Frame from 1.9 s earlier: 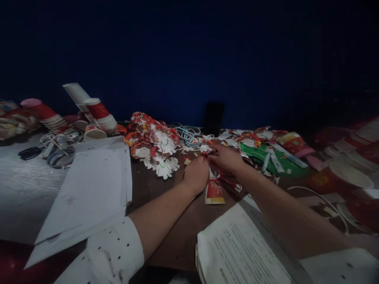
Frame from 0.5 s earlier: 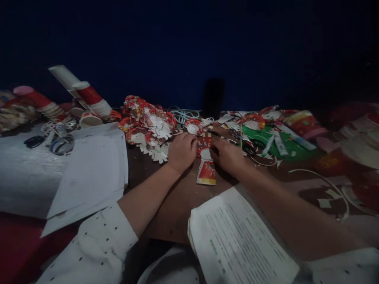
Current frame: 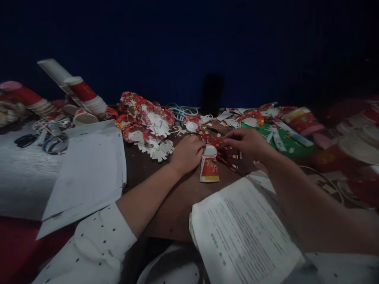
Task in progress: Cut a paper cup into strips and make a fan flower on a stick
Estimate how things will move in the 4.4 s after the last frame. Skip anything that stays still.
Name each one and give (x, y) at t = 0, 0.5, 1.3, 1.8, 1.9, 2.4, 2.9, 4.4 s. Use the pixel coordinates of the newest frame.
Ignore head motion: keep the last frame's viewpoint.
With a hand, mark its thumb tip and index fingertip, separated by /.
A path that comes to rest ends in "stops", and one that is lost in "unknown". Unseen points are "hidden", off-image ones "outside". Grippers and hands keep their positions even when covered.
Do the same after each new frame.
left hand: (204, 148)/(203, 148) (210, 159)/(207, 158) (207, 156)/(206, 156) (207, 156)/(206, 156) (207, 156)/(206, 156) (207, 156)/(206, 155) (207, 155)/(206, 155) (213, 157)/(213, 158)
right hand: (224, 140)/(221, 141) (220, 154)/(214, 158) (229, 145)/(225, 146) (229, 165)/(233, 170) (228, 165)/(233, 171) (226, 164)/(227, 159) (228, 164)/(230, 158) (230, 157)/(233, 161)

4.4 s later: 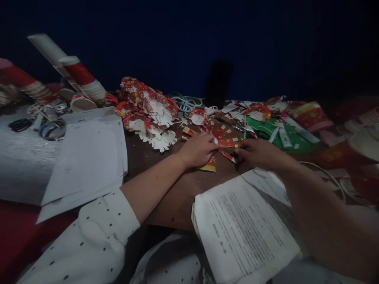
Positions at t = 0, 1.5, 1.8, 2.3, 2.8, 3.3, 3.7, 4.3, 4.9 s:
left hand: (217, 150)/(217, 151) (215, 155)/(215, 153) (217, 152)/(215, 152) (205, 147)/(210, 148) (194, 140)/(197, 142) (186, 134)/(190, 129) (193, 141)/(193, 139) (196, 139)/(194, 139) (192, 145)/(191, 143)
right hand: (235, 150)/(236, 155) (235, 159)/(222, 150) (231, 148)/(225, 141) (218, 151)/(213, 145) (217, 150)/(213, 145) (218, 149)/(214, 146) (210, 152)/(212, 151) stops

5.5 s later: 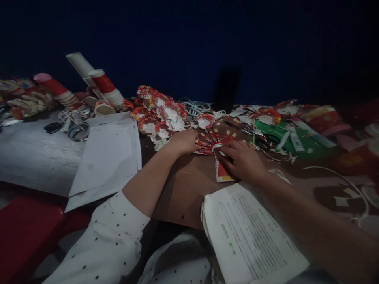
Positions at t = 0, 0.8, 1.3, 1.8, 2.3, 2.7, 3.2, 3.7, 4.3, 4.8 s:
left hand: (199, 147)/(196, 140) (214, 157)/(216, 155) (214, 155)/(215, 154) (216, 153)/(216, 152) (212, 152)/(213, 154) (214, 154)/(211, 157) (215, 152)/(214, 154) (213, 152)/(213, 155) (213, 156)/(213, 153) (213, 157)/(212, 154)
right hand: (220, 155)/(218, 151) (223, 157)/(220, 157) (251, 134)/(244, 135) (230, 151)/(228, 148) (228, 154)/(227, 153) (222, 157)/(222, 157) (225, 155)/(225, 157) (224, 157)/(224, 157) (223, 157)/(223, 158) (218, 155)/(221, 155)

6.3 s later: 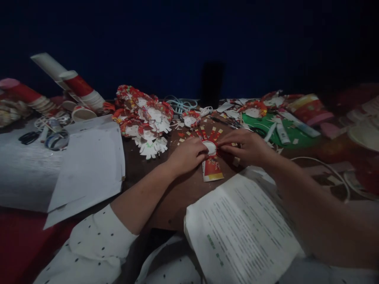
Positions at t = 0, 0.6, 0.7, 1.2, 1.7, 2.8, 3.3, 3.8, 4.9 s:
red and white paper cup cut into a fan of strips: (209, 148) (208, 147) (209, 147) (208, 147) (208, 147) (208, 149) (208, 141) (200, 113) (214, 131)
black-handled scissors: (244, 131) (244, 131) (244, 131) (244, 131) (247, 130) (249, 143) (251, 127) (252, 125) (229, 149)
left hand: (207, 154)/(207, 154) (203, 152)/(204, 155) (204, 152)/(204, 154) (203, 143)/(198, 147) (209, 161)/(197, 159) (214, 170)/(199, 154) (210, 164)/(209, 162) (200, 130)/(198, 127) (205, 142)/(206, 137)
right hand: (223, 147)/(218, 145) (223, 150)/(216, 152) (221, 151)/(214, 153) (252, 124)/(249, 122) (250, 131)/(250, 130) (252, 140)/(258, 146) (244, 136)/(246, 137) (241, 142)/(241, 125) (230, 160)/(222, 152)

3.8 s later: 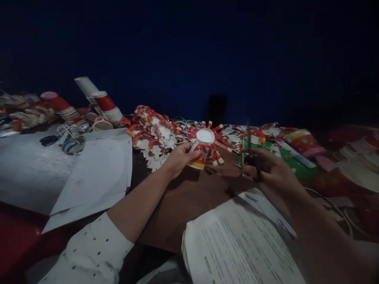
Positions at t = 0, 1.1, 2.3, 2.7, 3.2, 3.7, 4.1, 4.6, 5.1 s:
red and white paper cup cut into a fan of strips: (205, 136) (217, 153) (219, 158) (218, 156) (212, 158) (213, 157) (216, 152) (215, 157) (215, 158)
black-handled scissors: (250, 153) (229, 172) (226, 174) (222, 172) (237, 156) (237, 157) (227, 166) stops
left hand: (205, 151)/(202, 148) (208, 163)/(209, 158) (213, 171)/(213, 165) (212, 168)/(211, 163) (211, 167)/(210, 163) (217, 169)/(215, 164) (208, 158)/(207, 153) (207, 160)/(207, 155) (207, 161)/(206, 156)
right hand: (240, 167)/(241, 150) (230, 182)/(223, 173) (223, 180)/(219, 176) (220, 177)/(219, 180) (231, 165)/(230, 157) (226, 166)/(228, 157) (225, 173)/(218, 167) (224, 175)/(219, 168) (223, 176)/(219, 171)

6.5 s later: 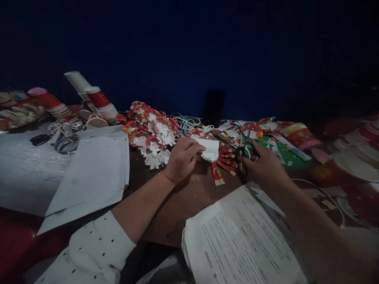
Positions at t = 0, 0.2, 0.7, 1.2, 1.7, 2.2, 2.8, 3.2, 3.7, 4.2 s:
red and white paper cup cut into a fan of strips: (210, 156) (210, 156) (210, 156) (206, 149) (245, 134) (232, 146) (226, 152) (224, 151) (222, 149) (219, 146)
black-handled scissors: (241, 150) (248, 151) (254, 157) stops
wide paper cup offcut: (207, 147) (208, 147) (193, 134) (192, 133) (199, 141) hidden hidden hidden hidden hidden
left hand: (195, 151)/(205, 149) (198, 153)/(204, 155) (184, 141)/(189, 138) (184, 141)/(188, 137) (192, 149)/(197, 146) (204, 146)/(200, 143) (215, 151)/(211, 148) (208, 144)/(209, 144) (214, 152)/(211, 149) (214, 152)/(209, 148)
right hand: (243, 156)/(248, 142) (253, 155)/(259, 145) (243, 150)/(243, 143) (207, 163)/(202, 145) (249, 137)/(248, 125) (230, 144)/(230, 141) (229, 145)/(228, 144) (226, 150)/(227, 146) (225, 149)/(224, 144) (253, 133)/(249, 132)

